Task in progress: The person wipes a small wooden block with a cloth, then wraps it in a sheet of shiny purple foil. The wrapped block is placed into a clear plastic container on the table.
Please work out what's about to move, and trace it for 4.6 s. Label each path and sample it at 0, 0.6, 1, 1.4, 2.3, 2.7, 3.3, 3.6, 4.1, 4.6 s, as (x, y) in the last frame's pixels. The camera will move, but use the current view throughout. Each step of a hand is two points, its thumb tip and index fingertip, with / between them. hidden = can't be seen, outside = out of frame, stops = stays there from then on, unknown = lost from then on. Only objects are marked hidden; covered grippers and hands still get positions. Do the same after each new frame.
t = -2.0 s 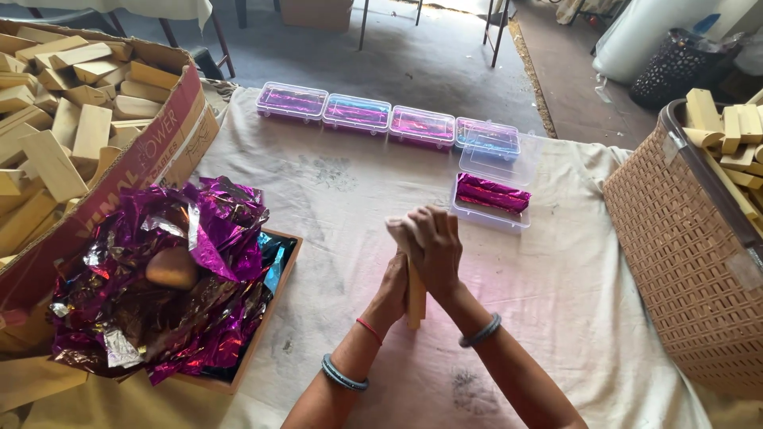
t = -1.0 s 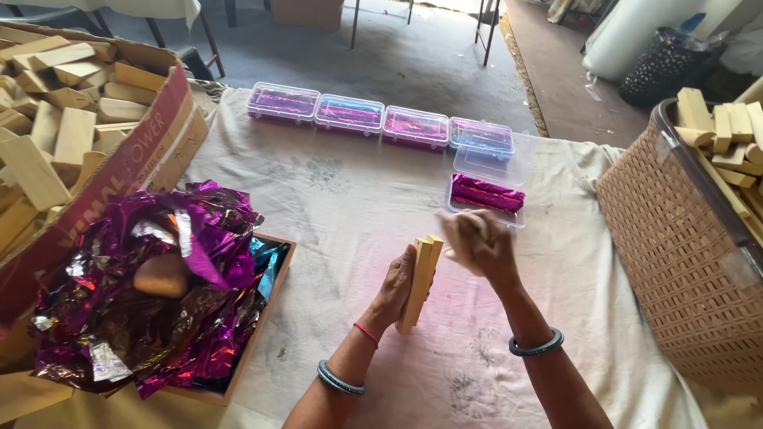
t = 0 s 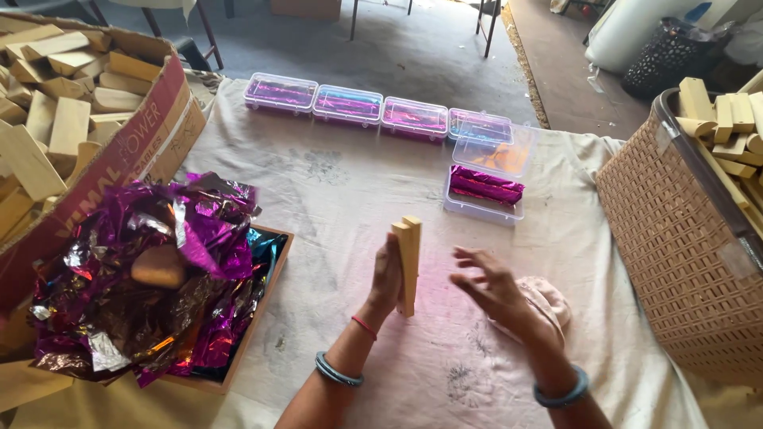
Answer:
small wooden block (paired pieces): (408, 265) (426, 273) (436, 266) (426, 267) (425, 275) (424, 273) (473, 249) (469, 246) (478, 244) (469, 255)
left hand: (389, 239)/(415, 241) (416, 250)/(431, 229) (451, 267)/(442, 245) (431, 255)/(425, 233) (438, 266)/(435, 251) (435, 259)/(433, 251) (436, 263)/(420, 225) (440, 255)/(443, 224) (439, 247)/(444, 226) (421, 309)/(425, 281)
right hand: (451, 279)/(454, 254) (417, 280)/(424, 252) (420, 283)/(435, 263) (421, 295)/(418, 274) (429, 294)/(416, 273) (427, 295)/(416, 273) (479, 265)/(486, 249) (479, 266)/(480, 249) (502, 274)/(499, 247) (509, 281)/(518, 240)

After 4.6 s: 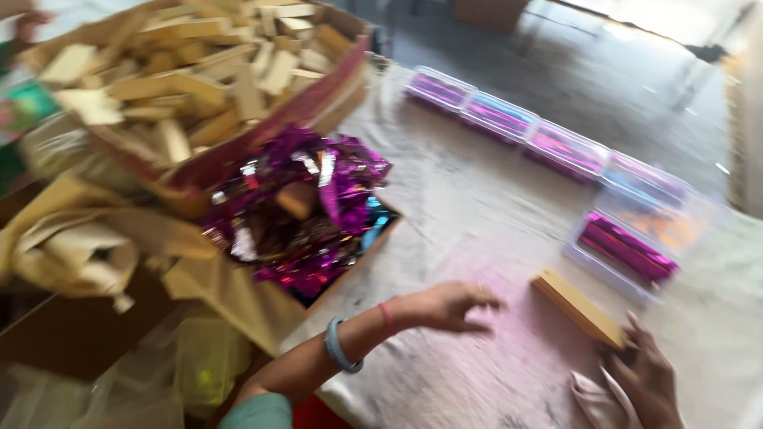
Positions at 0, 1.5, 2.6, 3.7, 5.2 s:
shiny purple foil sheet: hidden hidden (363, 158) (425, 175) (477, 279)
left hand: (490, 334)/(505, 309) (301, 179)/(297, 140) (357, 250)/(360, 215) (364, 264)/(360, 228) (443, 261)/(451, 231)
right hand: (601, 353)/(632, 314) (374, 201)/(380, 168) (377, 172)/(380, 162) (497, 206)/(497, 201) (513, 317)/(510, 305)

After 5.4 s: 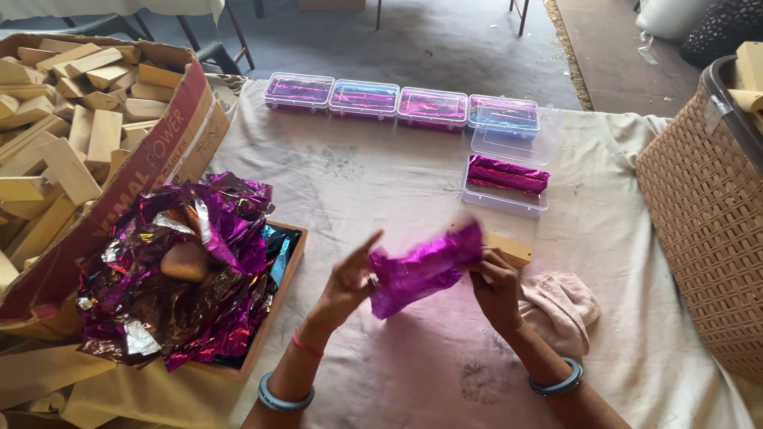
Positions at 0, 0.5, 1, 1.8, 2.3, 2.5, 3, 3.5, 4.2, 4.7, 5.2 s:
small wooden block (paired pieces): (491, 245) (491, 245) (491, 245) (491, 245) (491, 245) (485, 241) (499, 227) (436, 235) (431, 233) stops
shiny purple foil sheet: (423, 269) (421, 288) (422, 289) (412, 283) (417, 281) (418, 281) (424, 266) (424, 268) (422, 273) (423, 267) (419, 265)
left hand: (381, 280)/(370, 225) (397, 311)/(396, 299) (440, 323)/(439, 268) (398, 300)/(377, 258) (445, 291)/(431, 248) (446, 290)/(432, 247) (458, 281)/(457, 237) (452, 287)/(446, 240) (420, 314)/(416, 253) (410, 292)/(404, 257) (404, 284)/(396, 253)
right hand: (464, 264)/(458, 259) (476, 313)/(474, 315) (486, 288)/(474, 290) (416, 286)/(431, 245) (477, 256)/(482, 238) (485, 254)/(488, 224) (500, 242)/(510, 220) (438, 243)/(438, 221) (434, 241)/(434, 219) (427, 245)/(427, 220) (426, 244)/(426, 219)

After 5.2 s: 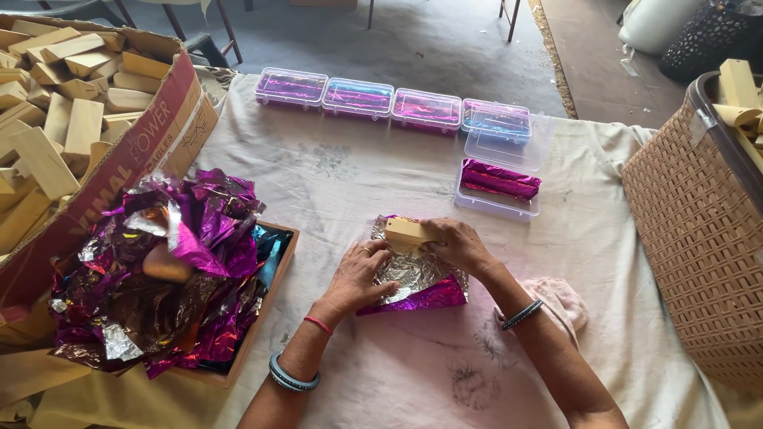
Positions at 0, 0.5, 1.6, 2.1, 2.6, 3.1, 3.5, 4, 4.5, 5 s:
shiny purple foil sheet: (415, 269) (415, 269) (420, 251) (415, 267) (423, 250) (422, 263) (422, 257) (422, 269) stops
left hand: (399, 288)/(391, 256) (397, 289)/(390, 256) (399, 227)/(396, 217) (401, 232)/(389, 199) (400, 253)/(393, 208) (394, 252)/(393, 229) stops
right hand: (421, 248)/(422, 223) (423, 249)/(419, 219) (449, 236)/(451, 215) (447, 239)/(446, 219) (448, 251)/(448, 225) (446, 255)/(447, 229) (457, 239)/(460, 233) (460, 240)/(463, 236) (474, 251)/(457, 228) (464, 244)/(460, 237)

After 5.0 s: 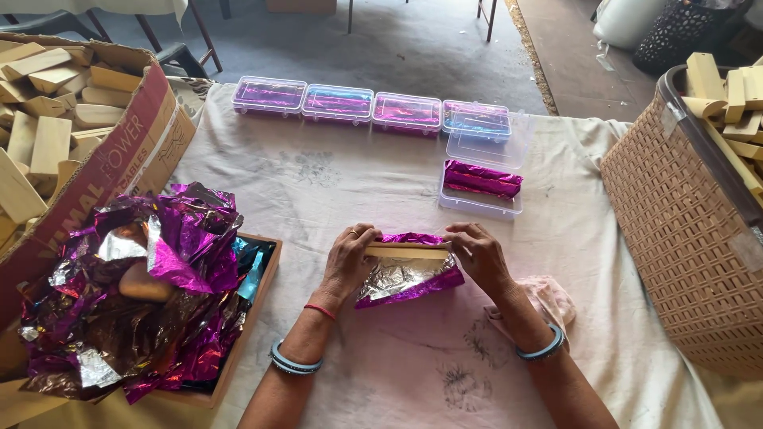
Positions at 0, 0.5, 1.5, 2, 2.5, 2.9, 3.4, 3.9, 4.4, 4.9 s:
shiny purple foil sheet: (408, 269) (403, 274) (407, 284) (405, 283) (402, 281) (405, 282) (407, 279) (405, 278) (413, 256) (411, 249)
left hand: (379, 259)/(380, 236) (376, 256)/(380, 237) (378, 274)/(374, 259) (377, 269)/(378, 261) (372, 280)/(377, 276) (375, 278)/(377, 276) (386, 270)/(378, 237) (375, 274)/(375, 243) (378, 251)/(378, 231) (382, 244)/(378, 223)
right hand: (449, 243)/(446, 236) (444, 264)/(445, 257) (436, 276)/(435, 261) (448, 273)/(446, 266) (448, 272)/(445, 267) (426, 270)/(429, 239) (426, 272)/(426, 244) (434, 275)/(426, 245) (441, 257)/(432, 228) (446, 249)/(443, 221)

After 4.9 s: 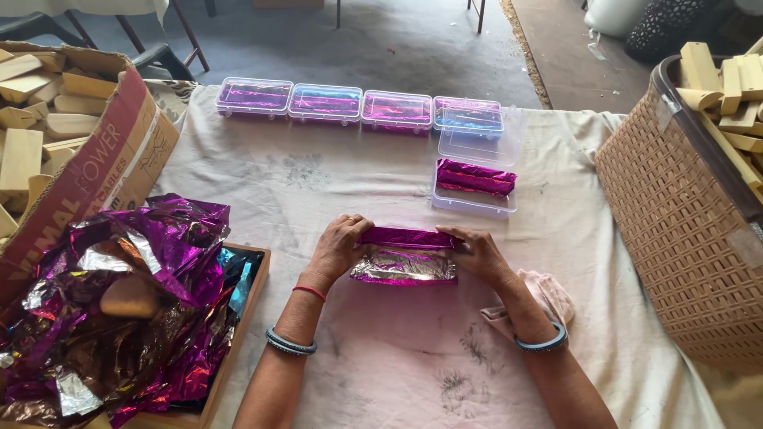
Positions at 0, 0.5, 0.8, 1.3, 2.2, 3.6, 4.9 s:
left hand: (375, 249)/(371, 227) (372, 249)/(374, 226) (372, 250)/(376, 227) (370, 248)/(373, 226) (373, 255)/(371, 230) (379, 272)/(367, 279) (387, 253)/(389, 237)
right hand: (441, 253)/(437, 225) (466, 236)/(462, 224) (464, 241)/(464, 232) (426, 250)/(417, 228) (426, 261)/(415, 244) (424, 256)/(422, 230) (428, 257)/(424, 238)

